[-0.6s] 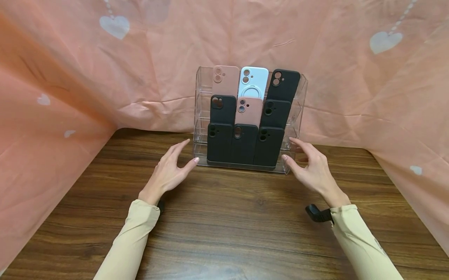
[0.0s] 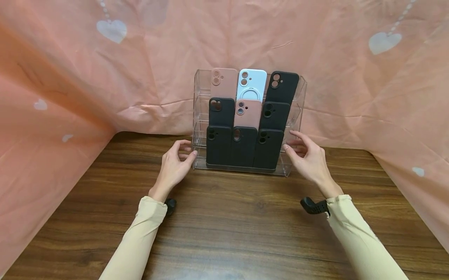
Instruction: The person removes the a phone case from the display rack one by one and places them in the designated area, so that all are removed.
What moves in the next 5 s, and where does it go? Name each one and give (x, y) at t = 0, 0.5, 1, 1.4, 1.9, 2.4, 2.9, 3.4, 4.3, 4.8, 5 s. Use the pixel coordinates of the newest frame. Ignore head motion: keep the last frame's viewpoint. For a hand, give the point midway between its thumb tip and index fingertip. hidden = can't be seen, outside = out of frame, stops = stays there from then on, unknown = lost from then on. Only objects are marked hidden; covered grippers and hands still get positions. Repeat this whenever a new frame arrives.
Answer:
black phone case: (268, 149) (268, 149) (267, 149) (267, 150) (266, 150) (265, 151) (267, 150) (272, 145) (267, 154) (259, 164) (255, 167)
right hand: (293, 139) (286, 136) (285, 137) (284, 137) (282, 138) (280, 141) (283, 141) (291, 137) (288, 147) (281, 153) (276, 156)

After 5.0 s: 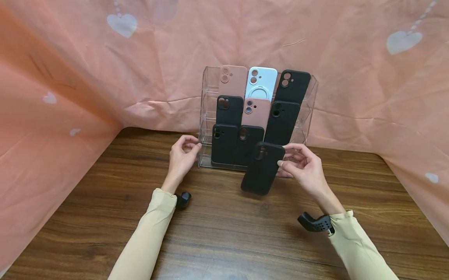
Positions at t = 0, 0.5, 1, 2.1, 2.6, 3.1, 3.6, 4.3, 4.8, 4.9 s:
black phone case: (262, 168) (252, 179) (243, 184) (231, 191) (226, 193) (222, 194) stops
right hand: (285, 157) (273, 164) (263, 169) (247, 172) (242, 176) (237, 180) (235, 185) (243, 182) (252, 170) (255, 166)

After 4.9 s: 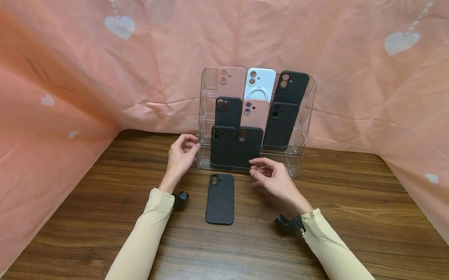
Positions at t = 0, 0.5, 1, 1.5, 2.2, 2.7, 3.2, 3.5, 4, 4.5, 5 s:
black phone case: (249, 147) (249, 147) (249, 147) (249, 147) (248, 147) (249, 149) (249, 150) (250, 150) (255, 147) (258, 148) (257, 159)
right hand: (254, 167) (268, 148) (269, 143) (267, 137) (264, 136) (265, 138) (265, 141) (266, 141) (272, 139) (277, 140) (277, 147)

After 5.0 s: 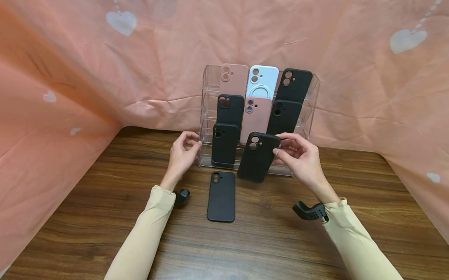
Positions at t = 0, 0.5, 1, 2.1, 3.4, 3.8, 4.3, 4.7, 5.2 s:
black phone case: (259, 157) (256, 175) (254, 186) (249, 193) (248, 198) stops
right hand: (279, 146) (276, 159) (272, 168) (264, 176) (260, 189) (259, 182) (255, 170) (252, 161) (250, 146)

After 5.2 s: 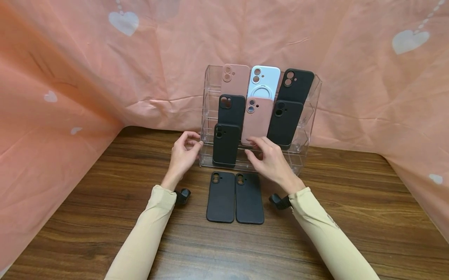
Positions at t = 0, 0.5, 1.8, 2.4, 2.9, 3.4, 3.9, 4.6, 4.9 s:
black phone case: (226, 144) (226, 144) (226, 145) (227, 146) (230, 145) (238, 141) (246, 141) (258, 149) (263, 156)
right hand: (251, 146) (247, 138) (241, 132) (243, 135) (247, 134) (257, 131) (267, 130) (280, 135) (284, 141)

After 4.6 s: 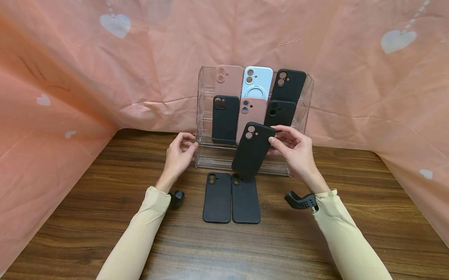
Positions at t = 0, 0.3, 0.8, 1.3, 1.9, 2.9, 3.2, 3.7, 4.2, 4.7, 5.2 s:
black phone case: (253, 149) (258, 156) (266, 172) (273, 187) (276, 194) (272, 200) stops
right hand: (274, 134) (278, 140) (286, 153) (290, 167) (292, 175) (281, 188) (281, 189) (286, 183) (300, 154) (298, 133) (296, 119)

